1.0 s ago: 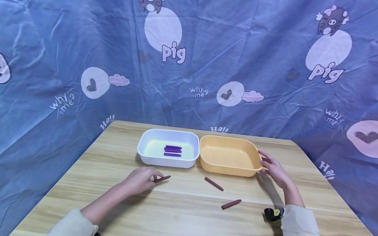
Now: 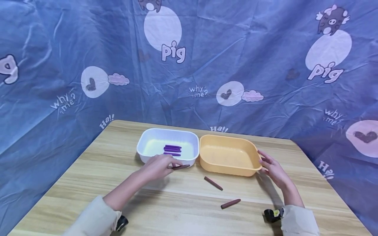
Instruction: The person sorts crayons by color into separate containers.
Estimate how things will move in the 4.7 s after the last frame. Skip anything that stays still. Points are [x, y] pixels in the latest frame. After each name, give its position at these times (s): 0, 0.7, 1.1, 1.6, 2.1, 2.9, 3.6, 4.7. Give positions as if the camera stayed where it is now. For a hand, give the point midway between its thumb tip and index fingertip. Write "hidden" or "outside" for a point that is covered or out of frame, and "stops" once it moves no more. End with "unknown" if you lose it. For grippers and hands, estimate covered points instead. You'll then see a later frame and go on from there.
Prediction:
brown crayon: [181, 167] [199, 159] [210, 152] [220, 147] [220, 147] [220, 151] stops
left hand: [180, 169] [200, 162] [210, 154] [220, 147] [221, 147] [223, 148] [227, 149] [235, 208]

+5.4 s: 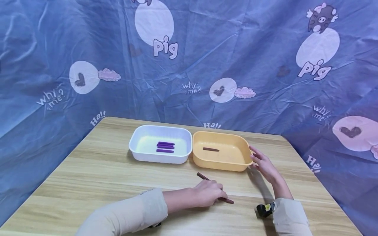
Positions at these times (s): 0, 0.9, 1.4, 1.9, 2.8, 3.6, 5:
brown crayon: [225, 200] [227, 174] [226, 158] [218, 149] [214, 153] stops
left hand: [227, 202] [226, 175] [226, 158] [218, 150] [216, 153] [217, 151] [209, 181]

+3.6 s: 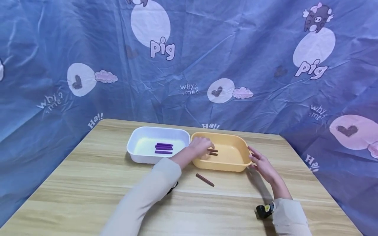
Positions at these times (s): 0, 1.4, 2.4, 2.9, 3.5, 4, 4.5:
brown crayon: [205, 180] [206, 181] [210, 177] [216, 166] [215, 150] stops
left hand: [215, 152] [208, 182] [210, 177] [216, 165] [216, 151] [214, 152] [214, 154]

